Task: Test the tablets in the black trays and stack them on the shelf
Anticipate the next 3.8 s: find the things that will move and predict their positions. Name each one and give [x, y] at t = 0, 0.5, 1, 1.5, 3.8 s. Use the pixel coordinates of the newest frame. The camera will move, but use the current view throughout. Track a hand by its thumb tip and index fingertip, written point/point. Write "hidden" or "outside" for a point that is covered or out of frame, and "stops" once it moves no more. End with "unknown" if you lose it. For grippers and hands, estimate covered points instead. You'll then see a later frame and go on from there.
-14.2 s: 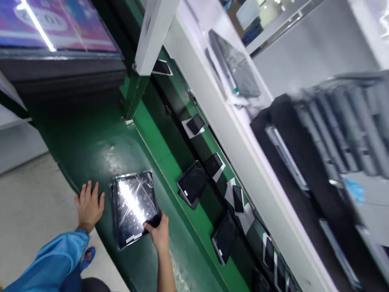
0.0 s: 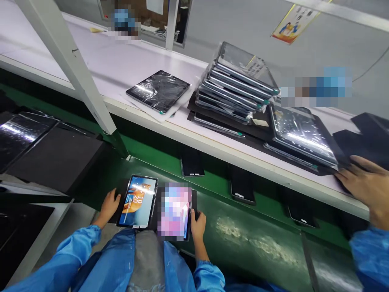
black foam tray: [156, 208] [156, 210] [157, 207] [156, 208] [147, 197]
tablet with pink home screen: [175, 212] [175, 212] [175, 212] [174, 211] [155, 178]
tablet with orange and blue lock screen: [138, 202] [137, 202] [137, 202] [138, 202] [141, 218]
left hand: [118, 195]/[116, 190] [144, 223]/[150, 215] [117, 207]/[114, 200] [133, 179]/[131, 178] [120, 192]/[123, 196]

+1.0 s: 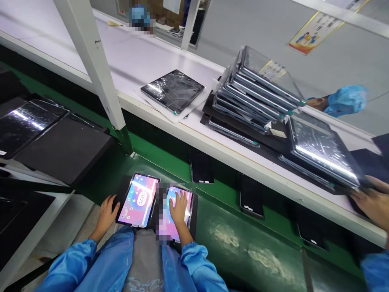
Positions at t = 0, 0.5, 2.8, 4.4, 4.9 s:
black foam tray: [157, 208] [157, 208] [148, 197] stops
tablet with pink home screen: [177, 214] [175, 214] [158, 177] [157, 182] [157, 177]
tablet with orange and blue lock screen: [139, 200] [139, 200] [140, 217] stops
left hand: [118, 203]/[116, 196] [136, 177]/[133, 175] [122, 188]/[124, 192] [132, 172]/[136, 174] [130, 181]/[133, 183]
right hand: [180, 197]/[175, 195] [192, 232]/[194, 228] [264, 279]/[239, 259] unknown

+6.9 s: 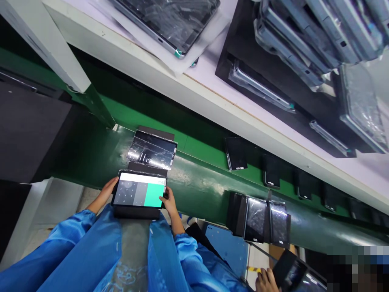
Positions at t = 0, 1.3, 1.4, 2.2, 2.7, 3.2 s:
left hand: [119, 178]/[120, 179] [134, 158]/[132, 158] [134, 158]/[131, 158] [130, 155]/[130, 158] stops
right hand: [162, 195]/[164, 189] [131, 209]/[132, 198] [129, 209]/[129, 198] [116, 214]/[120, 205] [113, 213]/[112, 211] [109, 215]/[116, 206]

